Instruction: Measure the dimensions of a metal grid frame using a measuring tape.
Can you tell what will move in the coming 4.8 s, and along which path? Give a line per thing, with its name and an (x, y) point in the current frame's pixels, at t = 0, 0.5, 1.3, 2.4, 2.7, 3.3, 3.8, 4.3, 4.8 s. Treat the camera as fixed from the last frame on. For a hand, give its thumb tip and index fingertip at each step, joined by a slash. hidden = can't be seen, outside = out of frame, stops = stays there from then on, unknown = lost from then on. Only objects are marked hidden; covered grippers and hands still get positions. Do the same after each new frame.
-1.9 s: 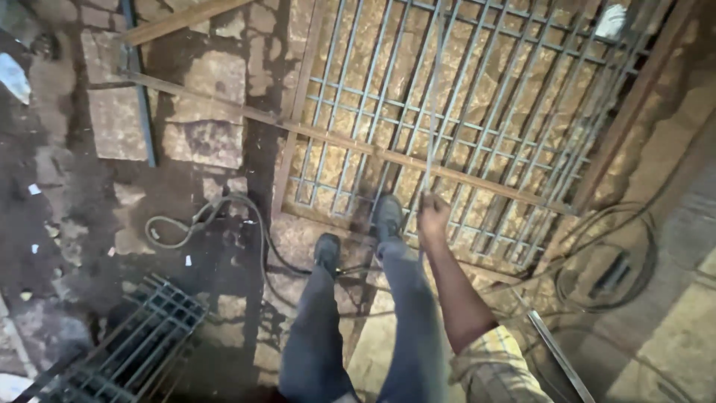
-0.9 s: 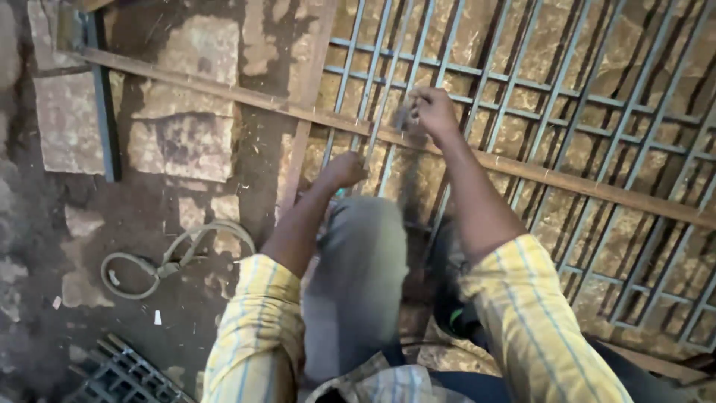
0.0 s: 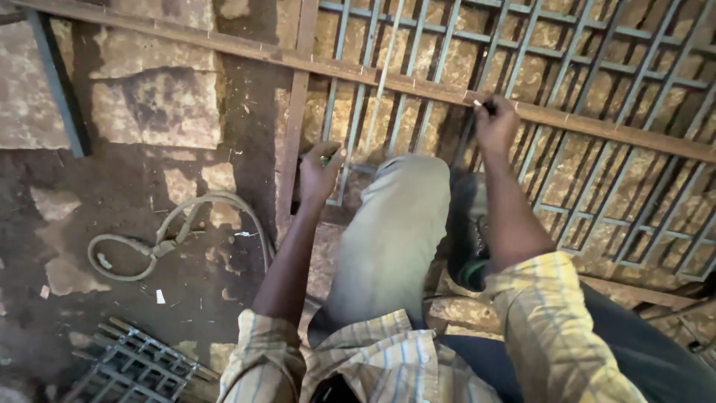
single thin metal rod: (383, 78) (383, 78) (383, 78) hidden hidden (367, 87) (373, 68) (366, 30) (394, 13)
green and white measuring tape: (324, 161) (329, 176) (429, 156) (347, 127) (377, 120) (553, 187) (513, 288) (486, 306) (462, 322)
small white chalk piece: (478, 104) (455, 160) stops
left hand: (343, 153)/(337, 144) (322, 148)/(319, 141) (181, 136)/(170, 134) (308, 202)/(297, 196) (313, 187)/(306, 175) (347, 169)/(344, 164) (353, 160)/(350, 156) (340, 154)/(332, 143) (356, 275)/(365, 242)
right hand: (480, 109)/(482, 99) (459, 110)/(462, 95) (418, 179)/(401, 156) (333, 138)/(324, 126) (374, 138)/(359, 95) (534, 206)/(541, 152) (510, 288)/(528, 270) (491, 305)/(491, 286) outside/(565, 383)

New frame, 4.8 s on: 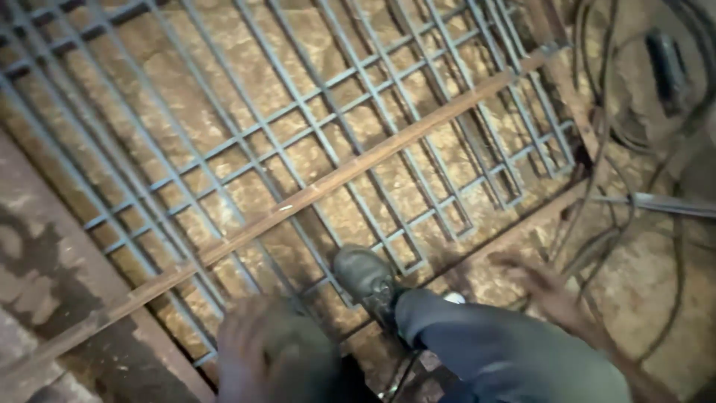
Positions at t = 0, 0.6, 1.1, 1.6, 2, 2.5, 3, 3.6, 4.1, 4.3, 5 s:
left hand: (284, 340)/(268, 313) outside/(460, 390) outside unknown
right hand: (516, 283)/(501, 261) (666, 380)/(621, 311) outside outside outside outside outside outside outside outside unknown

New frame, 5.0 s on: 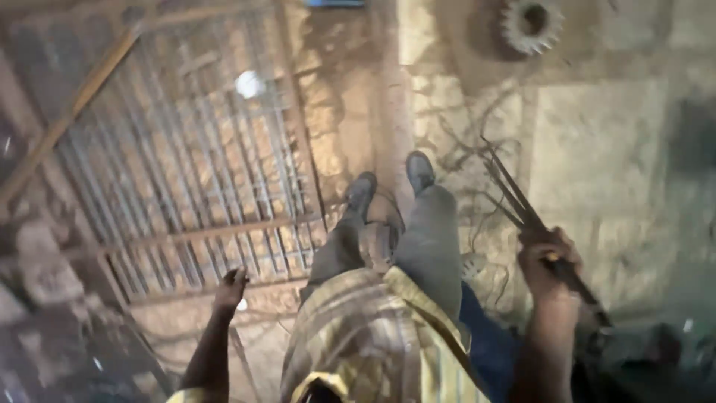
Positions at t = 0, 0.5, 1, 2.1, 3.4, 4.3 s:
bundle of metal rods: (545, 241) (314, 112) (166, 118) (157, 189) (93, 236) (185, 192)
left hand: (245, 266)/(246, 268) (233, 279)/(245, 284) (235, 357)/(251, 353) (262, 325)/(275, 318) (237, 381)/(247, 381) (92, 330)/(106, 340)
right hand: (563, 231)/(554, 230) (318, 84)/(326, 95) (155, 92)/(164, 96) (149, 177)/(156, 183) (93, 236)/(96, 241) (185, 192)/(186, 194)

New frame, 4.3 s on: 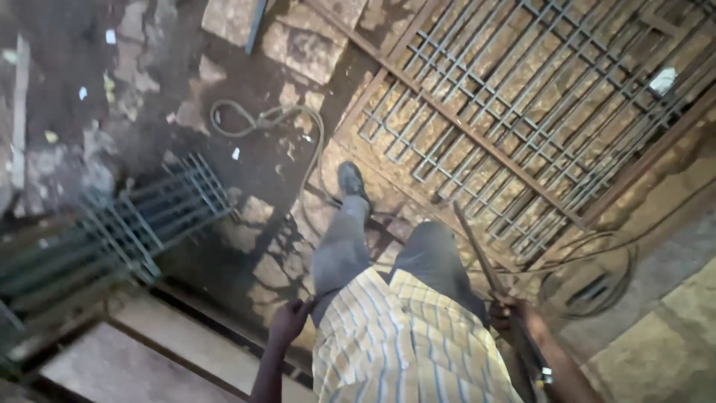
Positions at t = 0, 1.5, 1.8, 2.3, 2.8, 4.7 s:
green and white measuring tape: (285, 347) (285, 347) hidden hidden hidden (507, 254)
bundle of metal rods: (500, 293) (502, 97) (463, 38) (430, 48) (450, 28) (456, 29)
left hand: (312, 300)/(305, 307) (425, 161)/(423, 158) (437, 116)/(435, 115) (384, 112)/(375, 107) (406, 92)/(398, 83) (434, 66)/(423, 60)
right hand: (499, 293)/(500, 297) (480, 176)/(495, 162) (440, 71)/(456, 61) (429, 87)/(432, 68) (521, 146)/(529, 140) (512, 231)/(519, 235)

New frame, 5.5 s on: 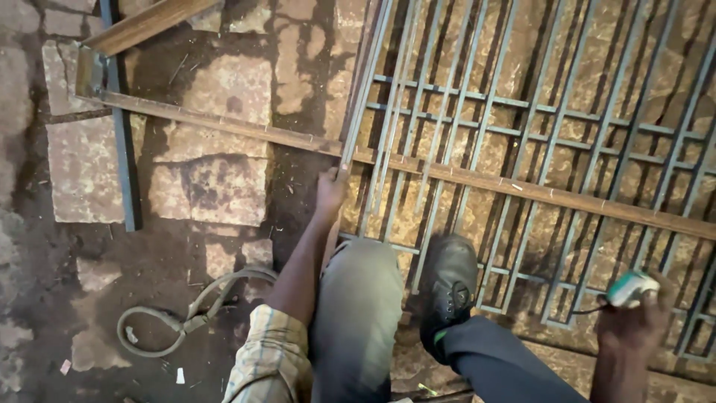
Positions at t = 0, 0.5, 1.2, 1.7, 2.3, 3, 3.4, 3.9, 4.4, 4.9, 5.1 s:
single thin metal rod: (444, 101) (444, 101) (444, 101) (444, 101) (444, 101) (444, 101) (444, 101) (444, 133) (437, 148) (434, 145) (434, 140)
green and white measuring tape: (631, 289) (589, 267) (482, 224) (338, 188) (379, 173) (453, 188) (380, 149) (385, 156) stops
bundle of metal rods: (367, 84) (374, 84) (372, 100) stops
left hand: (346, 168)/(347, 177) (352, 162)/(352, 164) (481, 258)/(489, 198) (350, 202)/(356, 181) (394, 181)/(388, 170) (475, 195)/(460, 188) (401, 158)/(391, 147) (397, 162)/(393, 151) (398, 162)/(392, 149) (398, 159)/(395, 147) (402, 164)/(397, 147)
right hand: (641, 297)/(654, 285) (609, 270)/(607, 256) (487, 213)/(488, 195) (579, 238)/(574, 250) (629, 246)/(628, 240) (583, 213)/(571, 215) (454, 201)/(452, 204) (416, 200)/(424, 201) (410, 195)/(418, 197) stops

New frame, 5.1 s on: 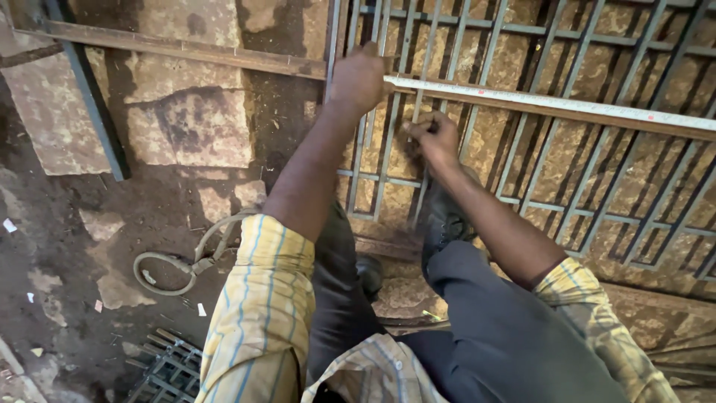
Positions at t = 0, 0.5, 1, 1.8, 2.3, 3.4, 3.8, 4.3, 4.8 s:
single thin metal rod: (427, 56) (416, 26) (405, 13) outside (383, 3) stops
green and white measuring tape: (377, 81) (410, 102) (462, 140) (442, 103) (492, 75) (304, 109) (296, 105) (286, 97) (310, 83)
left hand: (392, 90)/(385, 70) (424, 115)/(422, 101) (456, 117)/(447, 110) (390, 124)/(381, 120) (388, 115)/(381, 121) (313, 109)/(312, 112) (303, 107)/(301, 100) (299, 100)/(294, 91) (320, 82)/(312, 83)
right hand: (407, 127)/(414, 126) (433, 144)/(445, 123) (444, 149)/(455, 101) (436, 109)/(431, 96) (489, 83)/(476, 66) (667, 36)/(634, 29) (625, 106)/(613, 106) (622, 122)/(609, 125) (623, 122)/(619, 122)

